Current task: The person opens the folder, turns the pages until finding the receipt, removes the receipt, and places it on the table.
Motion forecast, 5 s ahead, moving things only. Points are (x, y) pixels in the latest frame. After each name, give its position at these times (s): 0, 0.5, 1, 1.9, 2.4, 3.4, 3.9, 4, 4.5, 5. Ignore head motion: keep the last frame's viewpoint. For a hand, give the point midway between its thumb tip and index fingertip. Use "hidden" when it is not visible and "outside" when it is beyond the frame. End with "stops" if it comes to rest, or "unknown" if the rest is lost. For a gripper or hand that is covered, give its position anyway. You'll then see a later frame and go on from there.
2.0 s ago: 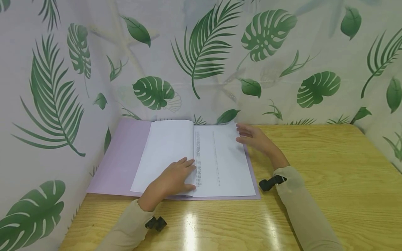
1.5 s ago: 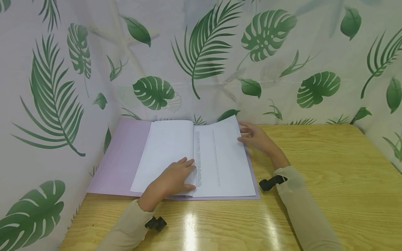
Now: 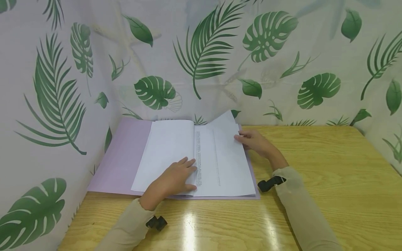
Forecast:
white printed page: (221, 156) (221, 155) (217, 156) (210, 154) (206, 152) (198, 148) (198, 147) (198, 147) (193, 150) (188, 151)
left hand: (203, 174) (204, 175) (205, 180) (205, 179) (205, 179) (187, 141) (207, 157) (207, 159) (210, 167) (211, 169)
right hand: (238, 135) (236, 133) (231, 137) (220, 139) (216, 144) (211, 146) stops

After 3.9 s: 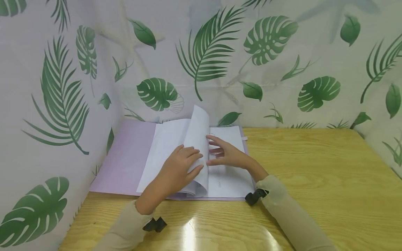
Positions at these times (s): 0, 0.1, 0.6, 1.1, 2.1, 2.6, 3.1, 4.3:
white printed page: (199, 148) (199, 148) (194, 151) (189, 152) (185, 152) (183, 152) (179, 152) (170, 156)
left hand: (208, 158) (208, 160) (211, 168) (212, 170) (208, 167) (208, 169) (207, 171) (203, 172)
right hand: (212, 147) (212, 148) (212, 147) (213, 147) (228, 138) (237, 134) (240, 136) (240, 139)

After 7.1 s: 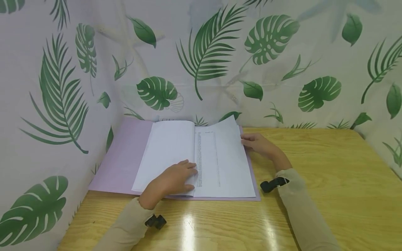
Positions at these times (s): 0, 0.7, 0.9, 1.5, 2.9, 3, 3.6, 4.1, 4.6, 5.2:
white printed page: (223, 158) (223, 157) (223, 157) (220, 158) (211, 154) (211, 154) (206, 153) (203, 154) (201, 153) (187, 152)
left hand: (202, 175) (202, 175) (202, 176) (203, 181) (204, 181) (204, 181) (205, 180) (194, 159) (215, 148) (218, 156)
right hand: (243, 138) (243, 140) (243, 140) (238, 143) (220, 144) (220, 144) (216, 146) stops

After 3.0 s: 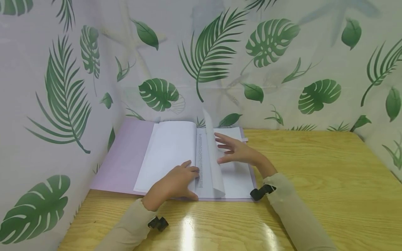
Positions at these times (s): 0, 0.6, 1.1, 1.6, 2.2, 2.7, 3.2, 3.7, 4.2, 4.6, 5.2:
white printed page: (212, 155) (207, 154) (204, 155) (202, 154) (188, 153) (188, 154) (189, 152) (184, 153) (180, 154) (178, 152) (173, 154)
left hand: (205, 182) (206, 180) (195, 160) (215, 149) (219, 157) (215, 159) (211, 160) (210, 165) (209, 168) (208, 173) (205, 173)
right hand: (220, 145) (217, 147) (215, 147) (214, 146) (215, 147) (219, 142) (231, 134) (241, 130) (244, 129) (244, 133) (243, 137)

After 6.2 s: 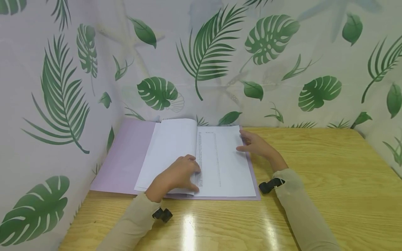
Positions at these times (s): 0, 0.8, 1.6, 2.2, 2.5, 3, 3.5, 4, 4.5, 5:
white printed page: (224, 160) (224, 161) (224, 160) (224, 159) (224, 159) (224, 159) (223, 158) (220, 158) (218, 157) (215, 158)
right hand: (241, 138) (241, 137) (242, 133) (243, 135) (243, 136) (242, 137) (239, 139) (236, 141) (232, 140) (227, 138)

